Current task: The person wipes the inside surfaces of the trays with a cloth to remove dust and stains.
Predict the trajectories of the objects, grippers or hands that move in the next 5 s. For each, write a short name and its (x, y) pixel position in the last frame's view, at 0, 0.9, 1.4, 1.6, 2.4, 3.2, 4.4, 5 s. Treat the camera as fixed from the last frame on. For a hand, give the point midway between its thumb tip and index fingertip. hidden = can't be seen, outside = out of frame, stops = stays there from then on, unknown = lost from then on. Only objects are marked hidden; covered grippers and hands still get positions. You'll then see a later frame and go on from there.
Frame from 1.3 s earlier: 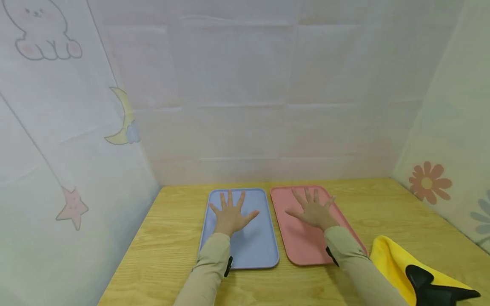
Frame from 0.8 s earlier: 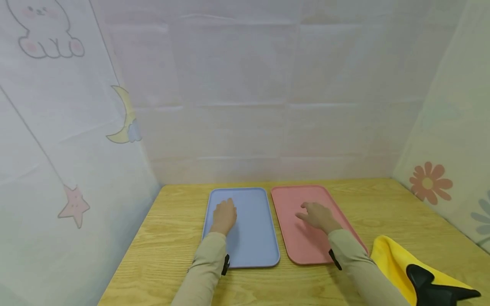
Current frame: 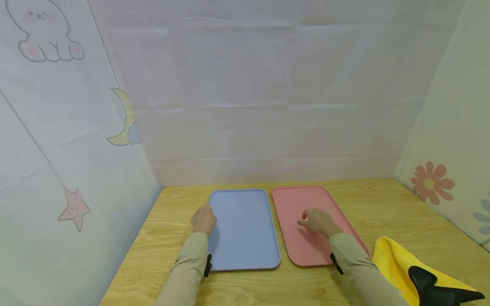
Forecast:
left hand: (215, 219) (212, 224) (215, 232) (219, 230) (223, 217) (215, 218) (220, 217) (223, 216)

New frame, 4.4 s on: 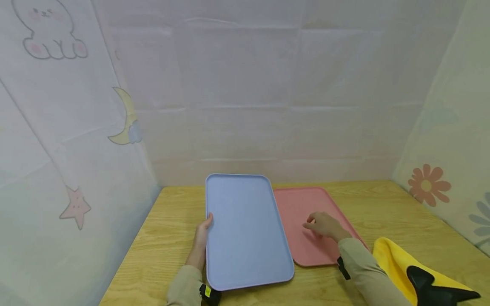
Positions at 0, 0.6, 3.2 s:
blue plastic tray: (245, 229) (249, 226) (269, 226)
left hand: (221, 216) (225, 215) (243, 215)

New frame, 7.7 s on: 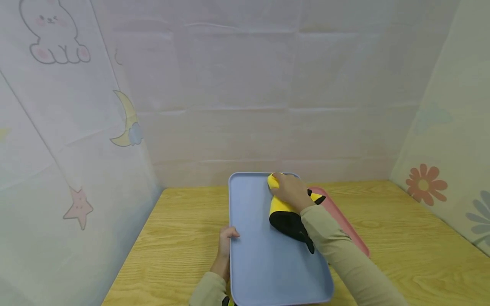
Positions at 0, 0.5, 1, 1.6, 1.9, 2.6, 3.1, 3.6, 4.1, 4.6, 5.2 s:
blue plastic tray: hidden hidden (269, 234) (276, 233) (278, 234) (278, 236) (279, 236) (276, 237) (279, 239) (282, 240) (278, 239)
yellow and black cloth: (288, 209) (293, 209) (292, 209) (285, 209) (286, 209) (285, 210) (275, 213) (272, 214) (262, 216) (262, 219) (277, 219)
right hand: (277, 182) (286, 183) (286, 183) (274, 180) (275, 180) (273, 182) (262, 183) (257, 185) (247, 188) (247, 191) (263, 192)

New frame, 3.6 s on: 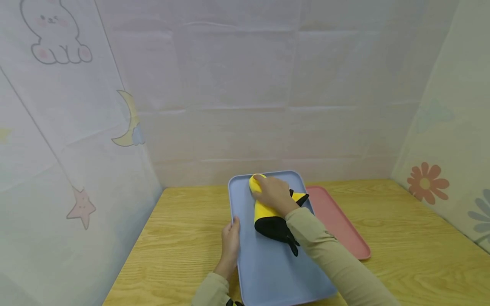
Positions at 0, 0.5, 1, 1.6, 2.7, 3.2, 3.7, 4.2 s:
yellow and black cloth: (273, 213) (263, 215) (263, 218) (278, 218) (297, 218) (281, 221) (264, 225) (264, 227)
left hand: (242, 224) (247, 227) (252, 224) (246, 225) (240, 223) (243, 223) (254, 217) (253, 219)
right hand: (258, 184) (247, 187) (248, 190) (264, 192) (289, 190) (271, 192) (248, 196) (248, 199)

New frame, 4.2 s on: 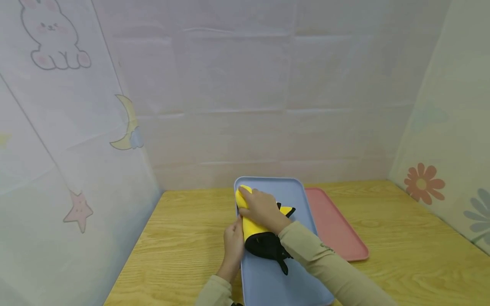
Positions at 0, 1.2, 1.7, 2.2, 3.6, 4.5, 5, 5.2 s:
blue plastic tray: (279, 240) (271, 237) (268, 235) (267, 235) (272, 236) stops
yellow and black cloth: (261, 228) (286, 221) (295, 219) (298, 218) (285, 223) (256, 229) stops
left hand: (250, 220) (243, 224) (239, 222) (238, 218) (244, 218) (246, 213) stops
right hand: (245, 200) (271, 195) (285, 194) (288, 193) (271, 195) (241, 200) (234, 201) (237, 202)

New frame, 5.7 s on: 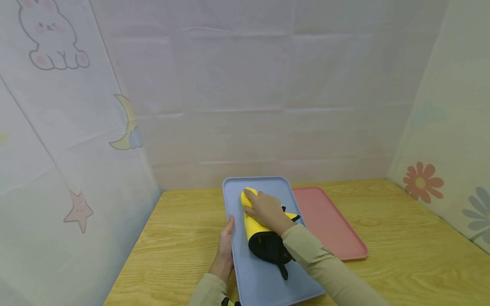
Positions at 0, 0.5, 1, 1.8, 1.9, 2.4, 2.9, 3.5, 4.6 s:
yellow and black cloth: (265, 229) (279, 228) (293, 226) (290, 230) (286, 230) (261, 234) (248, 239) (251, 239) (263, 232)
left hand: (245, 214) (242, 217) (240, 217) (241, 218) (241, 218) (242, 215) (235, 211) (237, 211) (245, 223)
right hand: (249, 201) (264, 199) (282, 198) (278, 201) (273, 202) (247, 206) (230, 207) (233, 210) (245, 204)

